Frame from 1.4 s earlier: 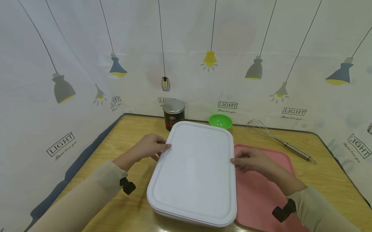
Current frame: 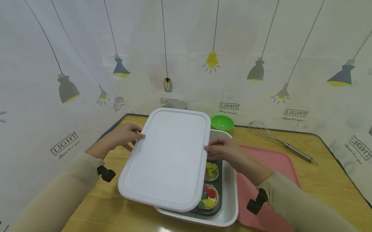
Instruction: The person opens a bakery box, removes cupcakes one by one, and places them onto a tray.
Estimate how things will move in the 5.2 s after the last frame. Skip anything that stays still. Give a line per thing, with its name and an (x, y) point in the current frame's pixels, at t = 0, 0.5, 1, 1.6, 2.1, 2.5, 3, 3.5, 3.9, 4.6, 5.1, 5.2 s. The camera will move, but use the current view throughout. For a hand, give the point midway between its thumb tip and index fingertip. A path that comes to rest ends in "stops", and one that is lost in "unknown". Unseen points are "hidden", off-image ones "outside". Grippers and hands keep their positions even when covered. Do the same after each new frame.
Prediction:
white plastic box lid: (170, 155) (148, 154) (130, 152) (133, 152) (132, 160) (128, 156) stops
left hand: (147, 134) (126, 135) (111, 135) (117, 142) (116, 143) (130, 122) (147, 128) (174, 130) (180, 130) stops
right hand: (205, 146) (182, 145) (164, 143) (164, 142) (165, 141) (176, 136) (205, 137) (211, 142) (211, 147) (209, 150) stops

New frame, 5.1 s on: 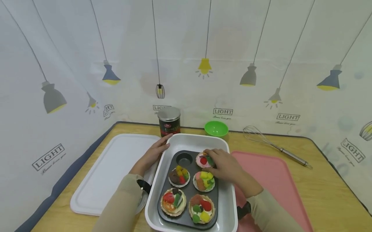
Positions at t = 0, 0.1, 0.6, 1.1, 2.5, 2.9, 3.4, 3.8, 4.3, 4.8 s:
pink frosted cupcake: (205, 160) (205, 161) (205, 160) (205, 160) (238, 143) (249, 148) (246, 153) (245, 154) stops
right hand: (204, 158) (203, 157) (204, 158) (204, 157) (233, 141) (242, 146) (241, 150) stops

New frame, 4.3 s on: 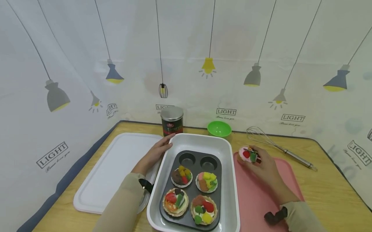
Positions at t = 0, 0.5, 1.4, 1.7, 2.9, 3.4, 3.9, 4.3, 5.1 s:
chocolate cupcake with fruit topping: (181, 176) (181, 176) (181, 176) (181, 176) (181, 176) (180, 177) (181, 177) (181, 177) (189, 171)
right hand: (244, 151) (242, 152) (242, 152) (241, 152) (184, 169) (179, 173) (180, 174) (180, 174) (187, 168)

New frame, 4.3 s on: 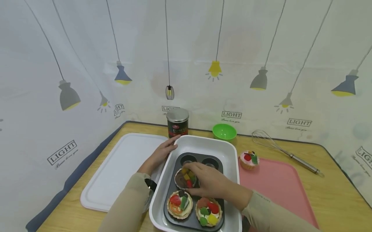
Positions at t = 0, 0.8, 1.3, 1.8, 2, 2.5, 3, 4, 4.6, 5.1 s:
chocolate cupcake with fruit topping: (185, 178) (194, 172) (199, 169) (209, 163) (216, 161) (235, 159) (247, 159) (275, 153) (277, 160) (277, 162)
right hand: (185, 175) (192, 169) (198, 166) (208, 161) (214, 159) (232, 157) (245, 156) (271, 150) (273, 154) (271, 157)

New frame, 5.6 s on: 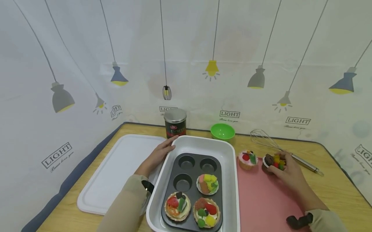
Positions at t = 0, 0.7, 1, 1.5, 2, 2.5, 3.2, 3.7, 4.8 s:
right hand: (268, 157) (266, 158) (266, 155) (268, 147) (229, 155) (201, 181) (203, 182) stops

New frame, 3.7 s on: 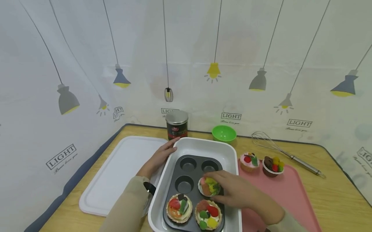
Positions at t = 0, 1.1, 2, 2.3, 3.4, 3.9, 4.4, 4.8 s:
cupcake with yellow, green and pink topping: (209, 186) (209, 185) (209, 185) (209, 186) (208, 183) (212, 177) (224, 171) (238, 167)
right hand: (205, 184) (205, 182) (205, 183) (206, 183) (206, 180) (209, 177) (221, 171) (235, 166)

